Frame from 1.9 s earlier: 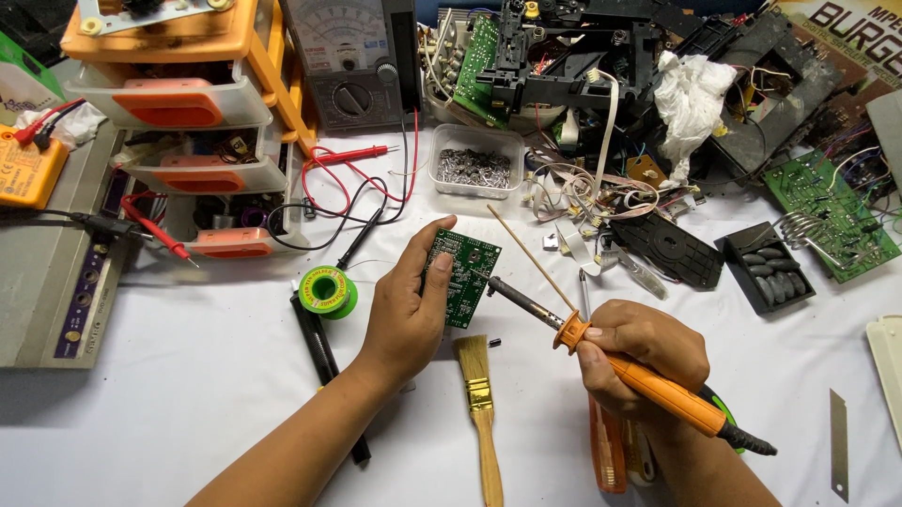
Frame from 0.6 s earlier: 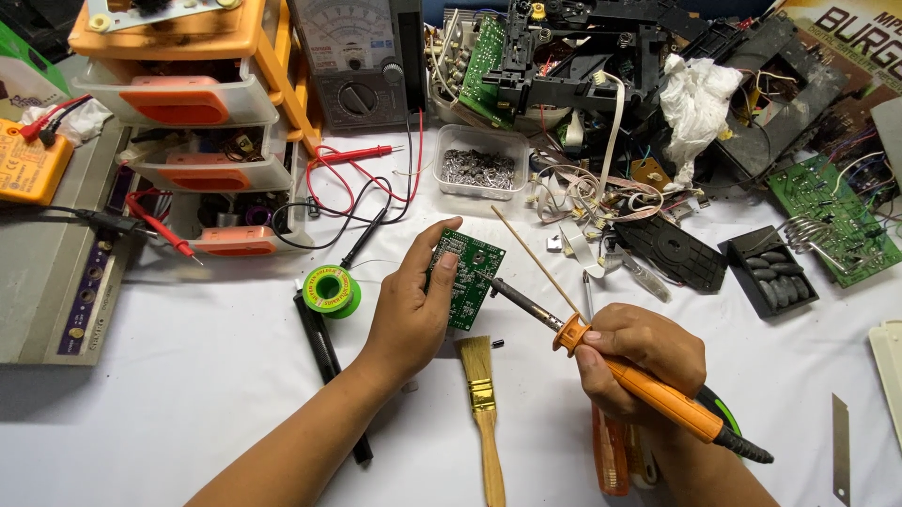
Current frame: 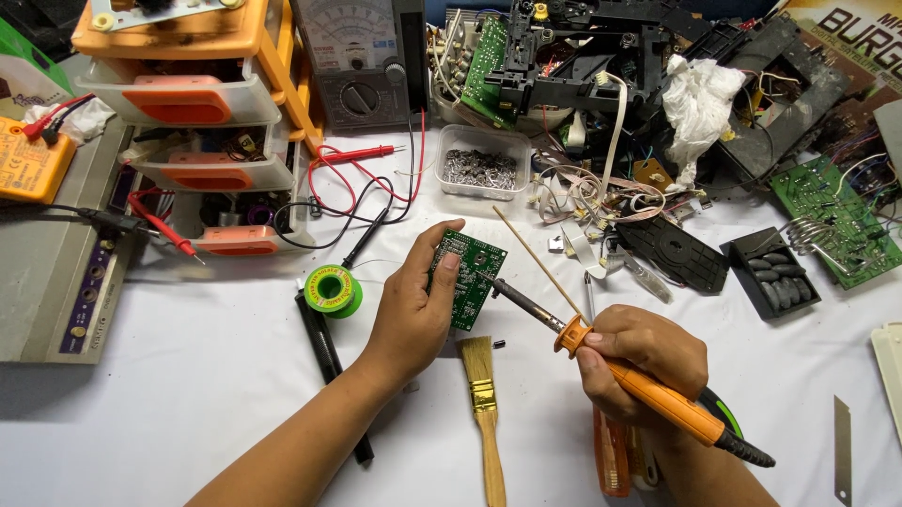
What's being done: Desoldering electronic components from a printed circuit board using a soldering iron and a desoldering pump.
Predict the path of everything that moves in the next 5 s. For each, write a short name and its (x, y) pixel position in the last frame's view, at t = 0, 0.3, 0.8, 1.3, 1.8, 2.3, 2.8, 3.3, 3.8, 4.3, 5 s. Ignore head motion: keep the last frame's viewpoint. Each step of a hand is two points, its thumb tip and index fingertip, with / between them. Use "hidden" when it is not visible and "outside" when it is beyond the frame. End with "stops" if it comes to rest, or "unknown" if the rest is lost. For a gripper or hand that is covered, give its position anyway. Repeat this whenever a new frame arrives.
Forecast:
small green circuit board: (469, 279) (469, 278) (469, 277) (468, 275) (461, 273) (483, 266) (529, 300) (520, 329) (503, 313) (470, 281) (479, 288)
orange-handled soldering iron: (627, 375) (623, 376) (625, 377) (622, 368) (640, 345) (667, 284) (631, 294) (602, 322) (595, 317) (691, 342) (663, 371)
left hand: (451, 258)/(463, 228) (451, 258)/(463, 227) (451, 258)/(463, 226) (455, 261)/(466, 227) (449, 258)/(456, 227) (477, 295)/(468, 276) (519, 359)/(519, 322) (513, 327)/(510, 315) (496, 309)/(504, 301) (461, 286)/(460, 283) (463, 301)/(472, 285)
right hand: (586, 347)/(594, 348) (584, 349)/(589, 348) (585, 349)/(592, 350) (584, 337)/(593, 344) (604, 320)/(610, 320) (611, 332)/(644, 279) (540, 361)/(614, 297) (517, 386)/(588, 333) (531, 387)/(577, 324) (695, 356)/(688, 321) (630, 350)/(635, 343)

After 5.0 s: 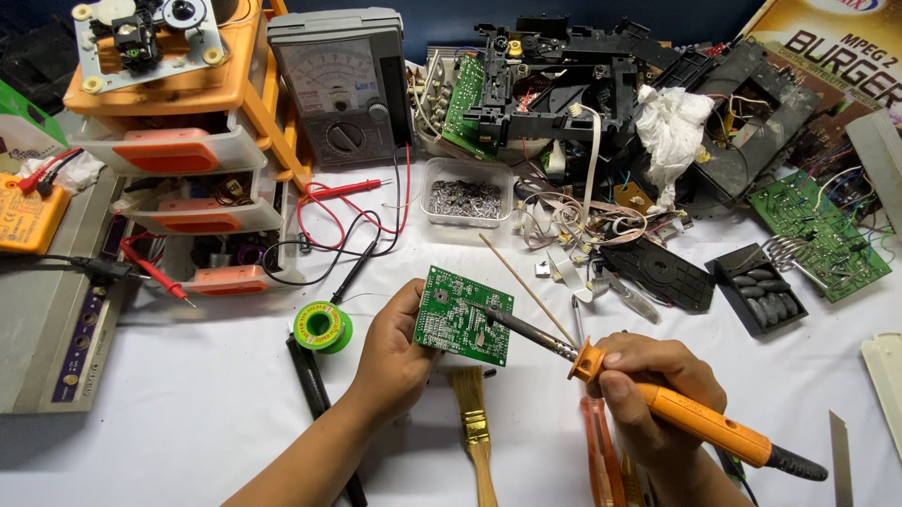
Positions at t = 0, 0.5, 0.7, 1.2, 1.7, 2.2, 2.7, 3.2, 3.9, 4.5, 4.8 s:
small green circuit board: (464, 315) (466, 320) (466, 320) (468, 322) (468, 323) (472, 330) (474, 330) (473, 325) (496, 340) stops
orange-handled soldering iron: (644, 394) (638, 395) (638, 395) (640, 398) (639, 403) (641, 409) (641, 413) (633, 408) (547, 318) (552, 322) (551, 325)
left hand: (448, 329)/(457, 313) (454, 328)/(455, 319) (450, 332)/(454, 322) (454, 332)/(451, 324) (445, 340)/(454, 324) (444, 353)/(458, 330) (446, 354)/(454, 331) (438, 345)/(452, 326) (476, 343)/(487, 328) (481, 337)/(485, 319) (480, 339)/(486, 334)
right hand: (610, 375)/(616, 366) (604, 377)/(608, 368) (605, 375)/(609, 368) (606, 378)/(612, 371) (603, 379)/(610, 377) (610, 388)/(609, 384) (607, 392)/(608, 389) (599, 382)/(602, 382) (495, 396)/(532, 323) (503, 388)/(539, 325) (499, 390)/(535, 328)

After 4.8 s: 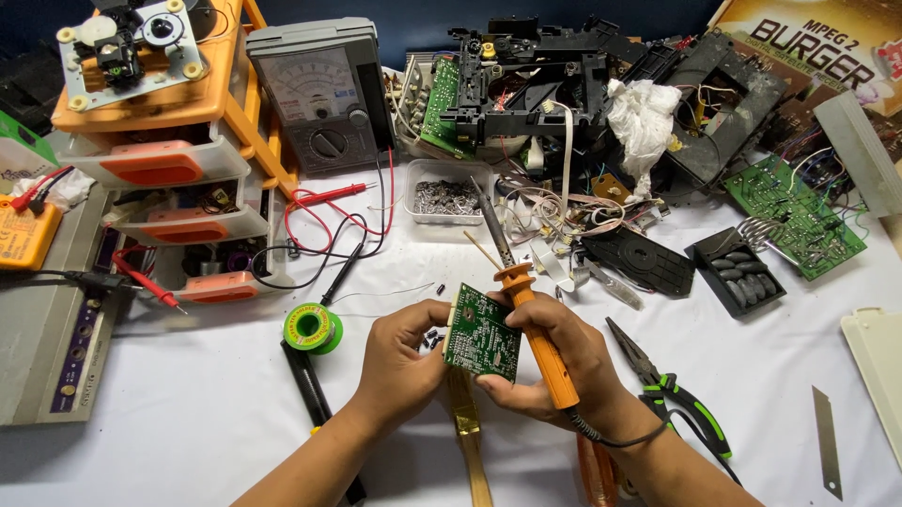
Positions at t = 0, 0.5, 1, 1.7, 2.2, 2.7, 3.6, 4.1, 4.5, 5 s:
small green circuit board: (483, 334) (485, 332) (485, 335) (456, 306) (444, 294) (446, 296) (454, 304) (458, 306) (447, 313) (435, 310)
orange-handled soldering iron: (530, 315) (531, 316) (533, 318) (586, 309) (637, 338) (610, 355) (617, 359) (631, 357) (620, 344) (634, 326)
left hand: (464, 333)/(470, 328) (467, 334)/(473, 327) (460, 335)/(471, 329) (442, 312)/(433, 313) (426, 300)/(426, 297) (429, 304)/(427, 303) (424, 320)/(440, 293) (426, 323)/(444, 287) (428, 298)/(430, 295) (405, 279)/(409, 270)
right hand: (484, 381)/(514, 319) (485, 381)/(517, 318) (486, 383)/(517, 320) (566, 337)/(569, 295) (606, 328)/(613, 307) (575, 343)/(579, 331) (578, 343)/(586, 337) (593, 339)/(600, 336) (588, 328)/(592, 326) (608, 308)/(616, 308)

